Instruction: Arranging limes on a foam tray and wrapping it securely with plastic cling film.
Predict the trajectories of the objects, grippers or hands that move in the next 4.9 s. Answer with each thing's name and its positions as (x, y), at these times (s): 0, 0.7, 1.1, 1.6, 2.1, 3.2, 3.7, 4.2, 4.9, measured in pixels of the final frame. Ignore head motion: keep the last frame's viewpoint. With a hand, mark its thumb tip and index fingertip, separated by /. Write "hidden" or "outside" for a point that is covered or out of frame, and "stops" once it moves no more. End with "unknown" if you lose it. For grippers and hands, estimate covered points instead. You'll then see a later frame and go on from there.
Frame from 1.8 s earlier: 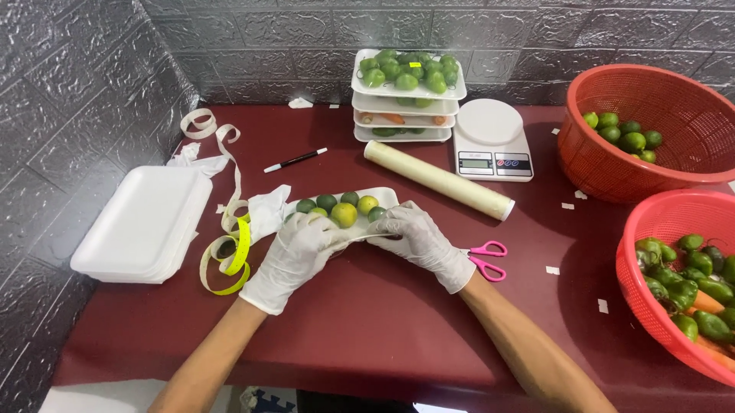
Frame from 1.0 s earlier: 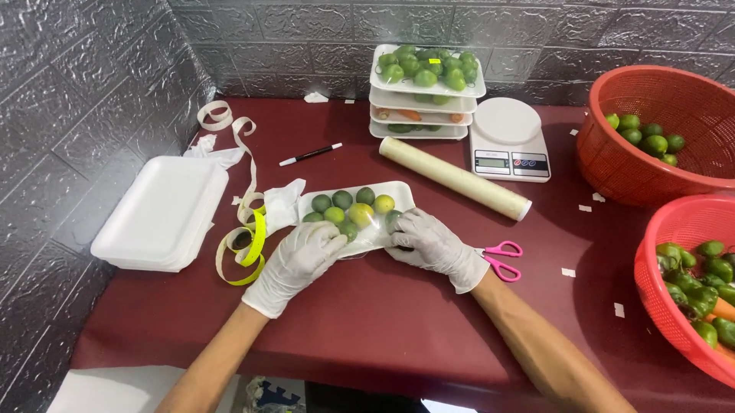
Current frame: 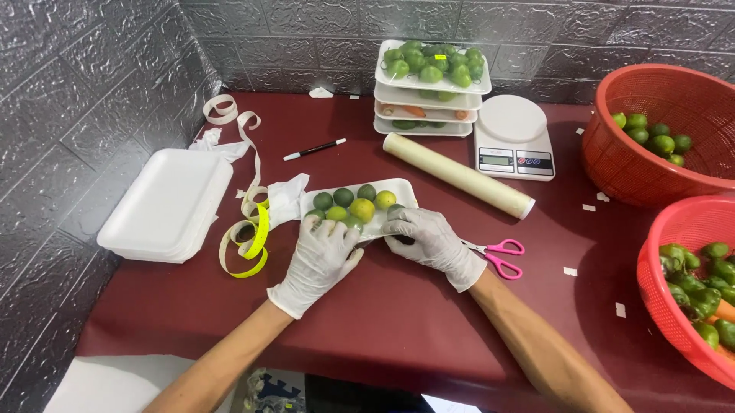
left hand: (360, 246)/(351, 235) (357, 235)/(349, 225) (353, 236)/(349, 233) (351, 234)/(348, 233) (347, 235)/(350, 238) (345, 236)/(351, 223) (352, 221)/(341, 216) (359, 226)/(349, 229) (318, 217)/(338, 207)
right hand: (387, 235)/(387, 233) (385, 233)/(384, 229) (387, 234)/(387, 230) (385, 232)/(384, 229) (383, 229)/(378, 226) (376, 229)/(373, 220) (384, 228)/(386, 227) (363, 226)/(364, 220) (364, 236)/(367, 228)

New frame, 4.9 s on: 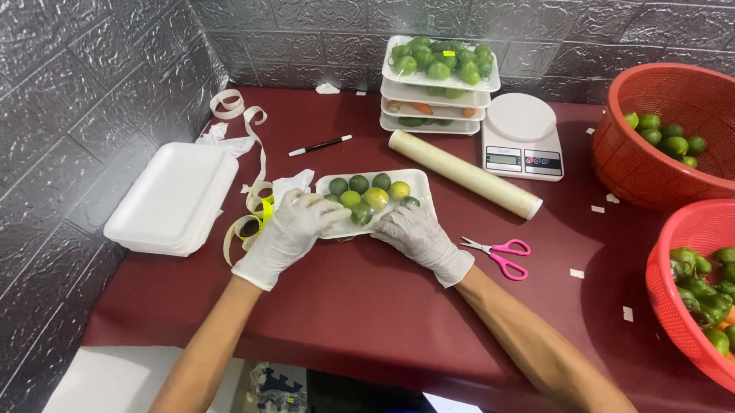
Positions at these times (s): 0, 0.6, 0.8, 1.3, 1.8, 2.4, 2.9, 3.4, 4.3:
left hand: (325, 214)/(345, 204) (302, 220)/(300, 199) (326, 232)/(313, 210) (338, 225)/(314, 206) (339, 226)/(327, 211) (332, 233)/(328, 224) (319, 233)/(323, 233) (328, 236)/(327, 223) (331, 242)/(332, 226)
right hand: (371, 234)/(374, 226) (389, 223)/(389, 215) (386, 220)/(388, 215) (384, 219)/(388, 215) (386, 218)/(390, 214) (382, 218)/(387, 214) (386, 224)/(390, 219) (383, 225)/(386, 221) (381, 231)/(386, 225)

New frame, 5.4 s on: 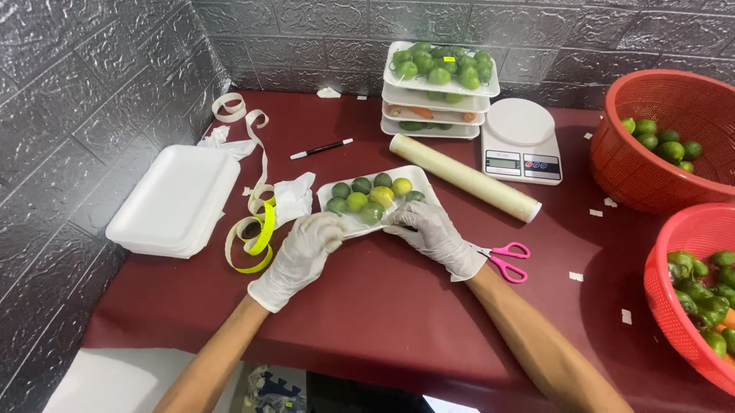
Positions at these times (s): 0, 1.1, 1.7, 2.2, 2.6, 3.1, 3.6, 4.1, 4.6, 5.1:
left hand: (337, 236)/(345, 232) (346, 251)/(346, 238) (343, 246)/(342, 241) (347, 249)/(342, 245) (355, 236)/(359, 220) (340, 233)/(358, 226) (329, 250)/(358, 233) (335, 252)/(362, 237) (331, 255)/(346, 251) (332, 255)/(344, 252)
right hand: (380, 230)/(386, 224) (379, 233)/(385, 227) (378, 238)/(379, 233) (373, 239)/(376, 234) (374, 240)/(376, 232) (367, 237)/(368, 230) (372, 238)/(375, 233) (371, 237)/(376, 234) (372, 236)/(379, 232) (376, 236)/(376, 239)

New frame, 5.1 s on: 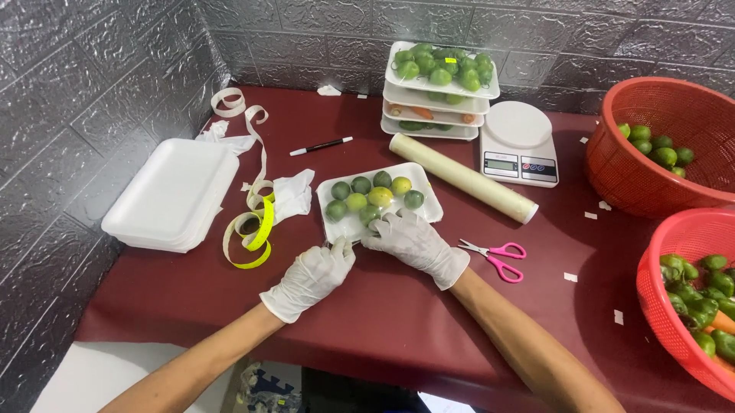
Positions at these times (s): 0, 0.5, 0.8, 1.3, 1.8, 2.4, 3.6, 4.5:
left hand: (332, 252)/(344, 249) (332, 251)/(343, 247) (332, 248)/(345, 246) (333, 247)/(347, 245) (330, 247)/(345, 246) (338, 246)/(346, 243) (329, 215)/(333, 197) (326, 230)/(335, 231)
right hand: (376, 234)/(375, 237) (371, 234)/(374, 232) (375, 233)/(374, 232) (364, 239)/(367, 233) (360, 240)/(363, 236) (352, 242)/(354, 239) stops

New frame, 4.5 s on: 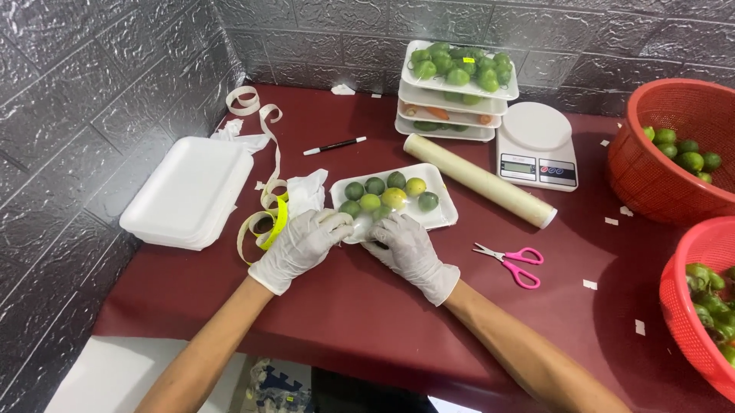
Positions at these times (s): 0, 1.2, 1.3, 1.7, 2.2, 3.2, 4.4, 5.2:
left hand: (339, 230)/(348, 232) (334, 233)/(345, 234) (336, 234)/(344, 231) (345, 248)/(345, 239) (346, 236)/(335, 235) (343, 226)/(342, 224) (346, 235)/(343, 236) (342, 234)/(333, 216)

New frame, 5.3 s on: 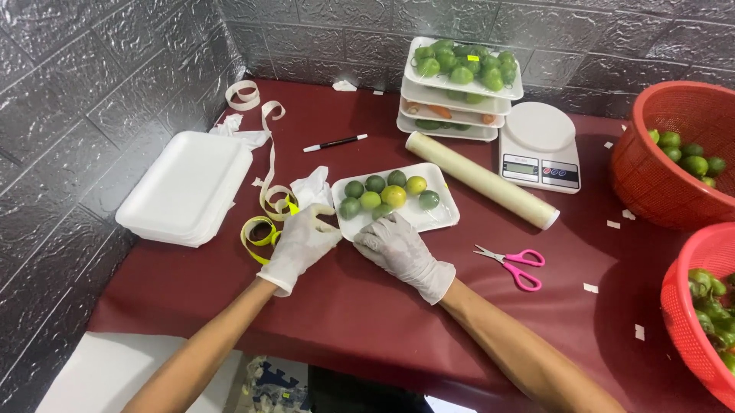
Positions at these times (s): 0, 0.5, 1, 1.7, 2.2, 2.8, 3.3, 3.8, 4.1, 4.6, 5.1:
white foam tray of limes with cling film: (394, 201) (393, 201) (390, 204) (391, 208) (394, 207) (393, 207) (393, 210) (389, 210) (391, 211) (397, 222) (401, 231)
crumpled white tissue: (311, 188) (311, 188) (306, 186) (304, 185) (304, 185) (300, 182) (302, 172) stops
left hand: (339, 238)/(333, 215) (348, 228)/(337, 214) (343, 231)/(331, 202) (339, 230)/(332, 207) (342, 232)/(330, 212) (339, 193)/(328, 194) (390, 196)/(383, 163) (401, 222)/(388, 177) (391, 202)/(381, 165) (392, 212)/(385, 185) (398, 229)/(394, 188)
right hand: (356, 245)/(359, 240) (365, 239)/(374, 231) (416, 195)/(423, 167) (378, 246)/(378, 237) (374, 243)/(371, 235) (374, 245)/(371, 240) (406, 192)/(412, 163) (392, 218)/(402, 173) (409, 197)/(410, 172) (416, 215)/(413, 191) (423, 273)/(435, 203)

